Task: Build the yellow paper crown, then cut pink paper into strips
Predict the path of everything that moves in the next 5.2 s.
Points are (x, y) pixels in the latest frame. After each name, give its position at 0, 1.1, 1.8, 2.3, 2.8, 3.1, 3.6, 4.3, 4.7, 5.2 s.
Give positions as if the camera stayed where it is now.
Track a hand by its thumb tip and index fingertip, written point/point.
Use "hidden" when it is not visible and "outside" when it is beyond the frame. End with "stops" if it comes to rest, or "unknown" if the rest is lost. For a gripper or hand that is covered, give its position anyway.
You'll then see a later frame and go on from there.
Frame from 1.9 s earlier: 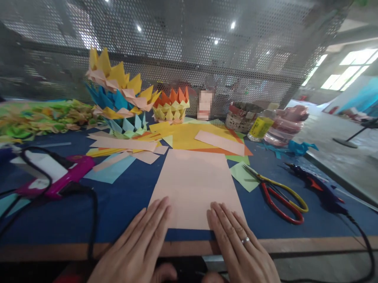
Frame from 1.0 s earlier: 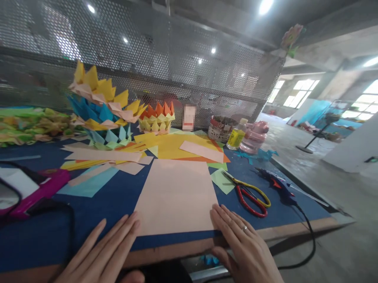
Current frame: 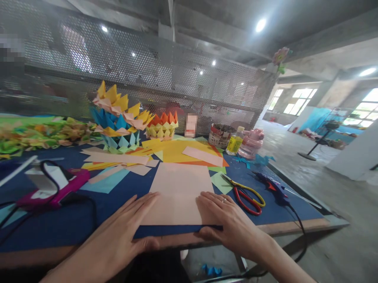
large pink paper sheet: (180, 192) (180, 192) (180, 183) (177, 179) (174, 208) (172, 206) (172, 197) (169, 194) (166, 194) (166, 193)
left hand: (154, 241)/(159, 196) (144, 218)/(146, 192) (125, 227)/(130, 203) (163, 214)/(183, 193) (143, 242)/(172, 231) (134, 241)/(154, 229) unknown
right hand: (199, 232)/(197, 199) (190, 223)/(186, 209) (172, 206)/(164, 193) (208, 180)/(198, 171) (203, 248)/(204, 207) (212, 222)/(199, 222) (202, 187)/(211, 198) (199, 188)/(201, 193) (200, 189)/(202, 193) (202, 192)/(203, 195)

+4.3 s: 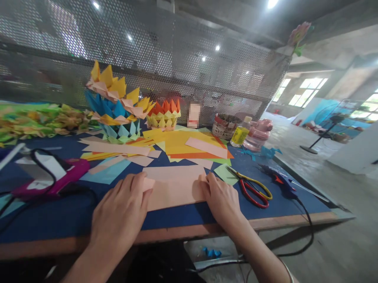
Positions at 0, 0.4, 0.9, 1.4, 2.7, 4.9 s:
left hand: (145, 186)/(147, 178) (183, 234)/(189, 201) (186, 245)/(189, 201) (185, 246)/(190, 203) (177, 242)/(180, 200) (140, 226)/(138, 202)
right hand: (205, 180)/(207, 185) (205, 181)/(207, 186) (208, 184)/(208, 187) (207, 193)/(209, 176) (181, 236)/(184, 194) (201, 193)/(196, 180)

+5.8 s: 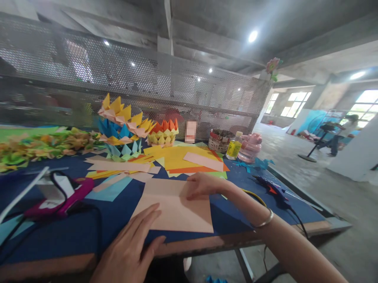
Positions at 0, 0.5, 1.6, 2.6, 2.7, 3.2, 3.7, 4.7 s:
large pink paper sheet: (175, 204) (167, 197) (176, 215) (175, 216) (175, 216) (173, 217) (172, 217) (170, 218)
left hand: (161, 234)/(161, 209) (137, 212)/(123, 182) (150, 216)/(139, 233) (150, 222)/(145, 216) (151, 223)/(153, 209) (181, 260)/(181, 222) (185, 272)/(185, 226) (182, 272)/(182, 230)
right hand: (187, 200)/(191, 193) (199, 198)/(195, 199) (204, 208)/(216, 213) (206, 210)/(207, 206) (206, 210)/(205, 201) (206, 210)/(205, 198) (208, 210)/(205, 196) (189, 215)/(191, 191)

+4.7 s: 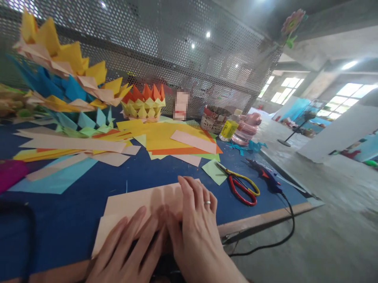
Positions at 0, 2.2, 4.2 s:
large pink paper sheet: (151, 212) (159, 210) (122, 206)
left hand: (166, 268)/(167, 224) (115, 247)/(118, 215) (121, 263)/(154, 240)
right hand: (176, 208)/(181, 180) (236, 202)/(235, 193) unknown

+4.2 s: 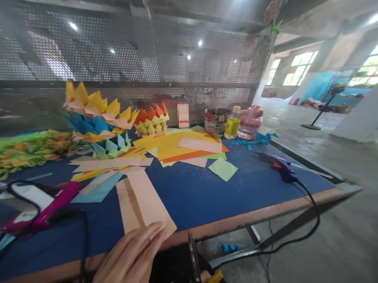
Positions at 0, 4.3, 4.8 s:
large pink paper sheet: (142, 206) (158, 229) (157, 230)
left hand: (147, 250)/(169, 231) (139, 271)/(165, 236) (126, 269)/(160, 238)

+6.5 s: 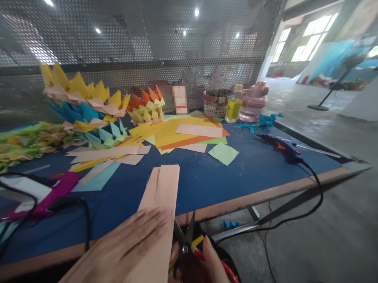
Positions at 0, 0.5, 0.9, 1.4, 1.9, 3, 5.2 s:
large pink paper sheet: (158, 222) (157, 223) (157, 224) (156, 224) (154, 226) (152, 233) (152, 245)
red and yellow scissors: (186, 252) (187, 252) (188, 250) (181, 246) (183, 246) (185, 250) (184, 246)
right hand: (199, 236)/(176, 260) (204, 229)/(176, 254) (198, 219)/(192, 238) (192, 228)/(166, 254) (190, 224)/(179, 233) (198, 212)/(179, 240) (197, 228)/(193, 232)

